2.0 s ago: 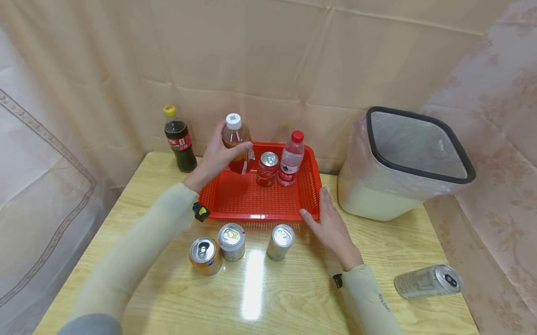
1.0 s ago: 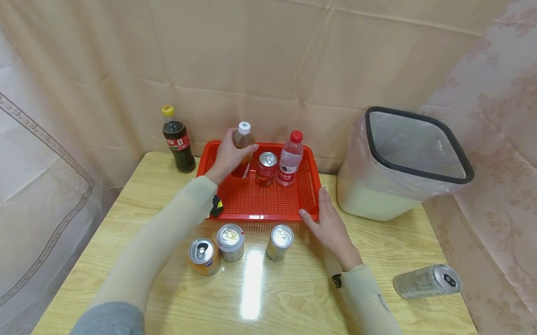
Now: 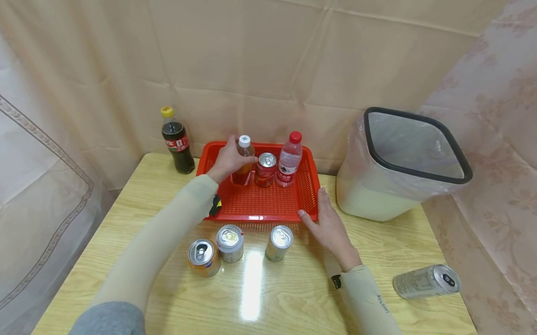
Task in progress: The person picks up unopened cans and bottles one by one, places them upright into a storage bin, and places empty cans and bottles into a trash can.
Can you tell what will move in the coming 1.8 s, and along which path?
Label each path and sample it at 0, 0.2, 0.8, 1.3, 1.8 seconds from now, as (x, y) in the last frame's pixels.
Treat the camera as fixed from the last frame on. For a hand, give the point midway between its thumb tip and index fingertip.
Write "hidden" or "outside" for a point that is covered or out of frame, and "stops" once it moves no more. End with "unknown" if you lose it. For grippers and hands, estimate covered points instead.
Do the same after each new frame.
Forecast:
left hand: (250, 149) (251, 150) (253, 153) (249, 142) (237, 127)

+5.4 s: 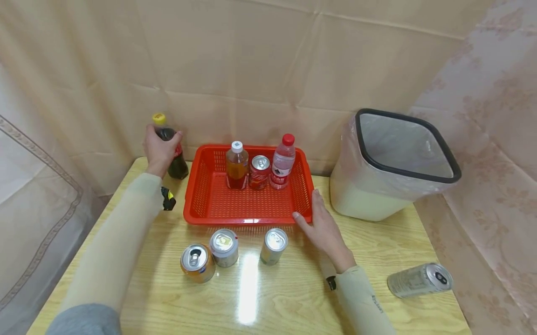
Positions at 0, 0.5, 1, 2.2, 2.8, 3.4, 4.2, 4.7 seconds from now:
cola bottle with yellow cap: (171, 147) (162, 143) (153, 128) (196, 138) (208, 148) (210, 153) (215, 161) (217, 160)
left hand: (172, 129) (161, 124) (155, 107) (202, 119) (214, 131) (216, 136) (221, 144) (223, 142)

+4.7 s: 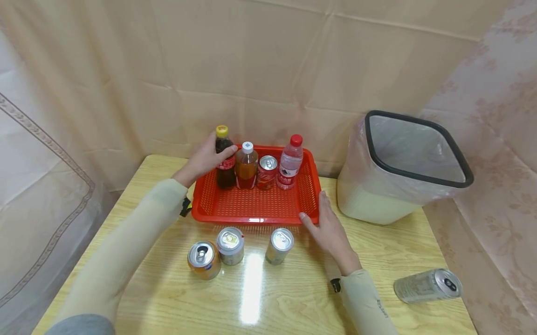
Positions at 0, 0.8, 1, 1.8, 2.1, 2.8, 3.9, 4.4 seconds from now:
left hand: (231, 141) (213, 152) (209, 161) (208, 184) stops

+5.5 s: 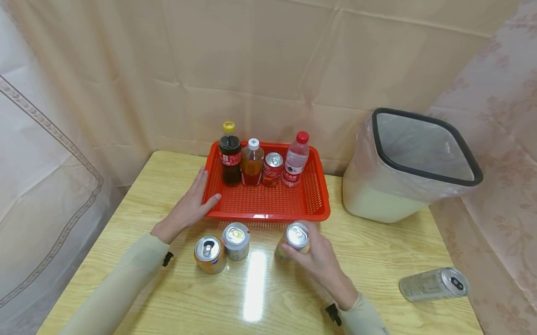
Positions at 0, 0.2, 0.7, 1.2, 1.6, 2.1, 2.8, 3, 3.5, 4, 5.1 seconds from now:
slim orange and green can: (293, 241) (296, 238) (310, 216) (316, 190) (312, 181) (303, 182) (300, 185) stops
right hand: (289, 235) (293, 232) (309, 211) (316, 183) (312, 172) (302, 172) (299, 175) (298, 176) (295, 176) (296, 176) (316, 195)

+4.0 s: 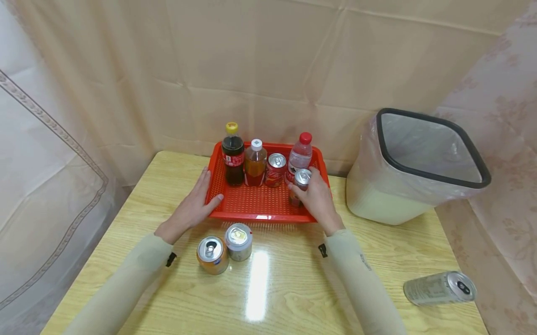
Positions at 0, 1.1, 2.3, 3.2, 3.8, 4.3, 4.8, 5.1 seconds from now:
right hand: (299, 177) (319, 196) unknown

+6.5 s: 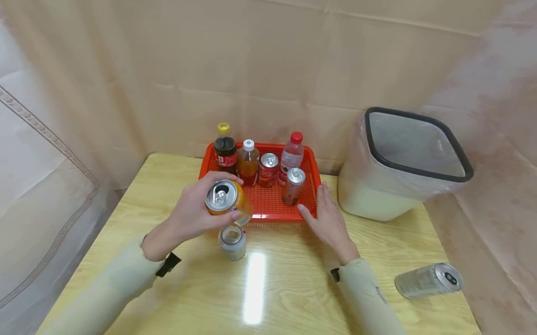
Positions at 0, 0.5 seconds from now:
opened orange soda can: (229, 202) (257, 189)
left hand: (240, 198) (267, 185)
right hand: (311, 195) (375, 189)

